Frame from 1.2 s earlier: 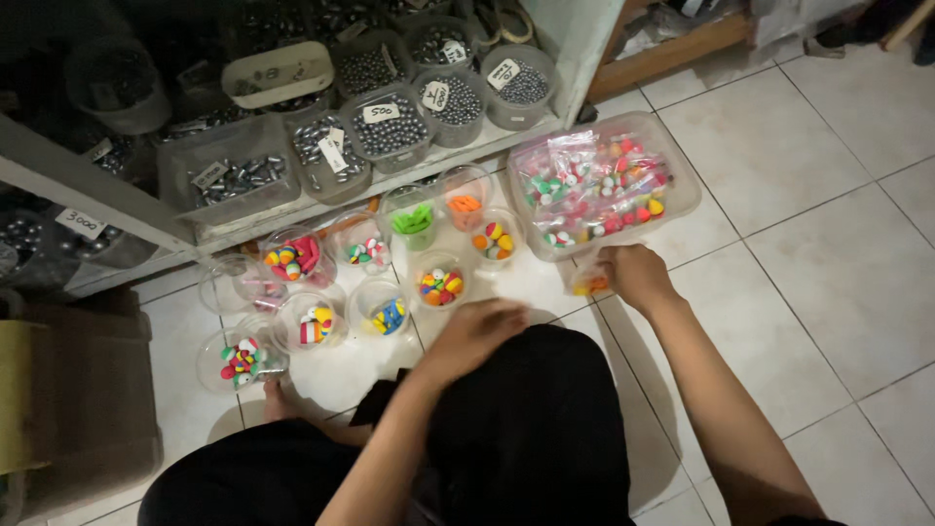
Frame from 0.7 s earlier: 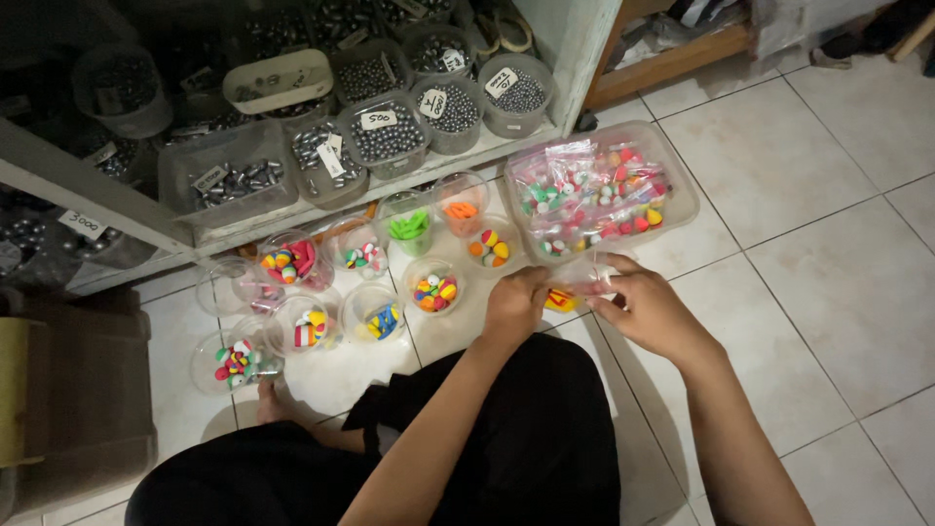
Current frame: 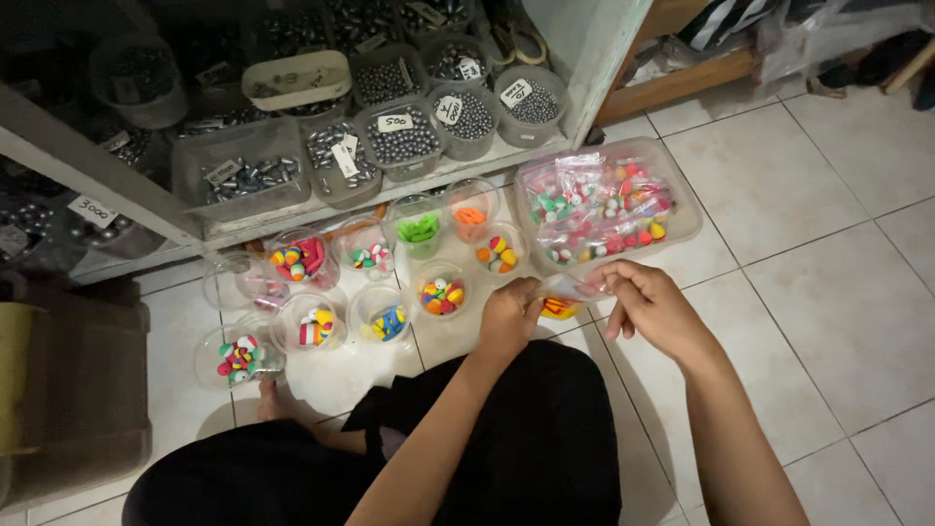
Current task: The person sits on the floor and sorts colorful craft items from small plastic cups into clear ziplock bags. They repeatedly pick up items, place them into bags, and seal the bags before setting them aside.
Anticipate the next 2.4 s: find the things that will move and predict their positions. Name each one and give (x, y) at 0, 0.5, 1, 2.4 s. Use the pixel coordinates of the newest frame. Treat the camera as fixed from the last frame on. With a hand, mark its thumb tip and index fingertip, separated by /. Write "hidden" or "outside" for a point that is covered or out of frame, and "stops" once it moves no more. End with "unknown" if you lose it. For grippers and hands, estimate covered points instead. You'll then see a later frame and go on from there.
small clear ziplock bag with yellow and red items: (565, 297) (563, 301) (566, 303) (555, 316)
left hand: (540, 299)/(540, 286) (542, 302)/(547, 296) (560, 310)/(558, 298) (495, 339)/(498, 322)
right hand: (614, 283)/(589, 280) (596, 315)/(577, 299) (587, 308)/(589, 310) (571, 303)/(581, 296)

